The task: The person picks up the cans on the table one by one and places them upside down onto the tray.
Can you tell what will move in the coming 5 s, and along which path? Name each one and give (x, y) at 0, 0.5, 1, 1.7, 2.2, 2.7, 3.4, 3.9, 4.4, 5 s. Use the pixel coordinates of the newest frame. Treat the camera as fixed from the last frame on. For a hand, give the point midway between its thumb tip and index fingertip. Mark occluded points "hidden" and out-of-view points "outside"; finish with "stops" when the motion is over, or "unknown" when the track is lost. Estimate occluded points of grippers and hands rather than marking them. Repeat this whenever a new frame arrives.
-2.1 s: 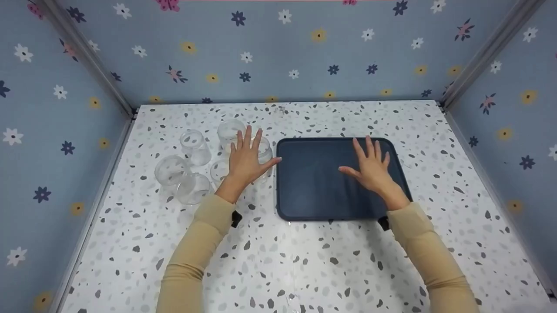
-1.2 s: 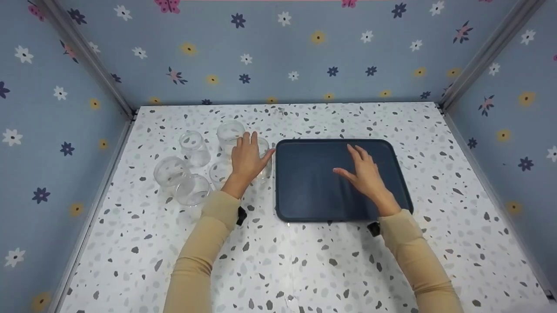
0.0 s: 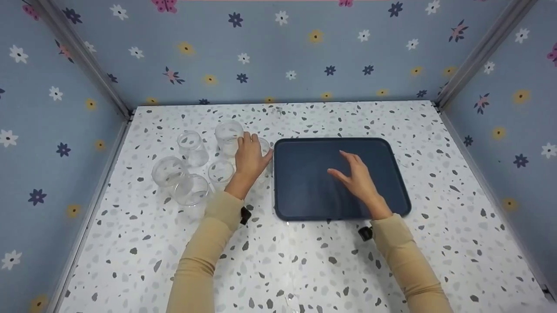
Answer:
tall clear plastic jar with tapered ends: (258, 155) (263, 157) (278, 160) (295, 164) (303, 171) (304, 175) (306, 175) (310, 172) (325, 165) (348, 156)
left hand: (258, 140) (256, 141) (264, 145) (273, 150) (279, 158) (280, 161) (280, 163) (273, 164) (258, 163) (242, 159)
right hand: (329, 157) (328, 159) (324, 157) (323, 157) (320, 160) (318, 161) (318, 163) (320, 158) (329, 148) (346, 137)

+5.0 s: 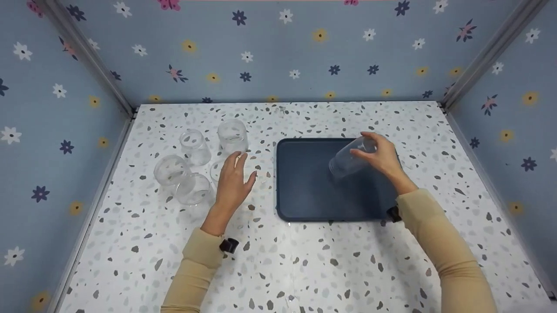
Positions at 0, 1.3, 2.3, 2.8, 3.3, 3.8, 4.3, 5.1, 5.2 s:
tall clear plastic jar with tapered ends: (352, 157) (379, 147) (385, 144) stops
slim clear plastic can: (223, 177) (223, 177) (223, 177) (225, 180) (228, 177) (239, 172) (256, 166) (269, 165) (271, 165)
left hand: (244, 159) (225, 162) (223, 162) (223, 162) (226, 161) (234, 158) (244, 157) (250, 155) (251, 155)
right hand: (350, 138) (372, 127) (379, 123) (379, 123) (378, 123) (379, 117) (372, 113) (352, 118) (350, 120)

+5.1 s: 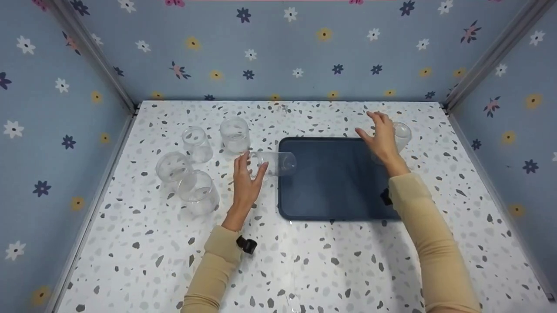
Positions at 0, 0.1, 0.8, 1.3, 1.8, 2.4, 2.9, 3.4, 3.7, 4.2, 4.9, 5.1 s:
slim clear plastic can: (272, 163) (274, 163) (290, 162) (300, 162) (312, 168) (319, 171) (317, 171) (316, 171) (317, 171) (317, 166) (325, 158) (329, 154)
left hand: (252, 153) (253, 153) (266, 153) (275, 153) (286, 157) (292, 160) (290, 161) (290, 160) (288, 159) (279, 157) (269, 161) (263, 162)
right hand: (355, 117) (353, 119) (342, 132) (339, 137) (339, 143) (336, 152) (332, 157) (329, 159) (328, 159) (329, 154) (333, 144) (334, 139)

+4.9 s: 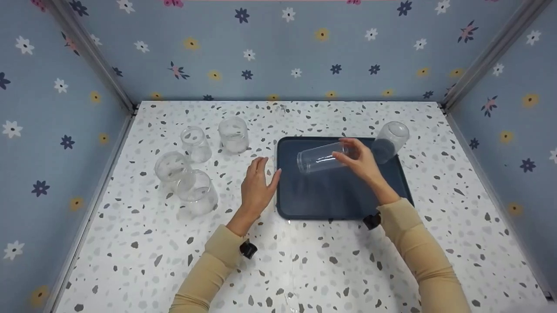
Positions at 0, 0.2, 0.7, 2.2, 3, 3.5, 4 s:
slim clear plastic can: (323, 157) (327, 154) (336, 146) (347, 141) stops
wide clear plastic can: (197, 193) (197, 193) (197, 193) (197, 193) (197, 193) (199, 190) (207, 185)
left hand: (268, 160) (262, 161) (248, 162) (204, 170) (199, 173) (200, 173) (208, 168)
right hand: (331, 143) (332, 138) (337, 129) (340, 125) (335, 125) stops

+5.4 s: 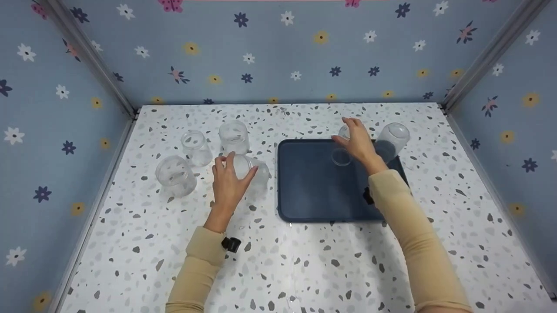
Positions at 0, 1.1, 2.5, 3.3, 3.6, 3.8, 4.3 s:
wide clear plastic can: (249, 170) (271, 170) (291, 168) (297, 169) stops
left hand: (240, 156) (256, 155) (269, 154) (273, 154) stops
right hand: (331, 124) (326, 137) (312, 154) (307, 159) stops

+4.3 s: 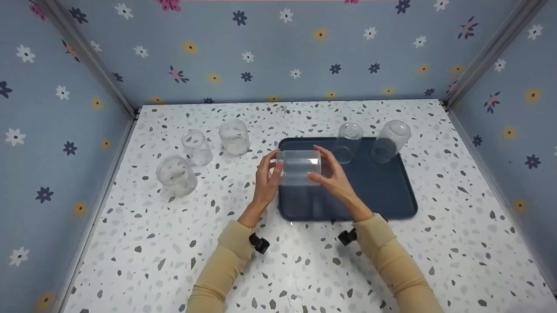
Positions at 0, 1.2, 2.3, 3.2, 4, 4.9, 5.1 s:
wide clear plastic can: (299, 168) (297, 158) (304, 153) stops
left hand: (274, 153) (256, 142) (243, 134) (235, 125) (232, 122) stops
right hand: (305, 157) (303, 145) (297, 139) (289, 136) stops

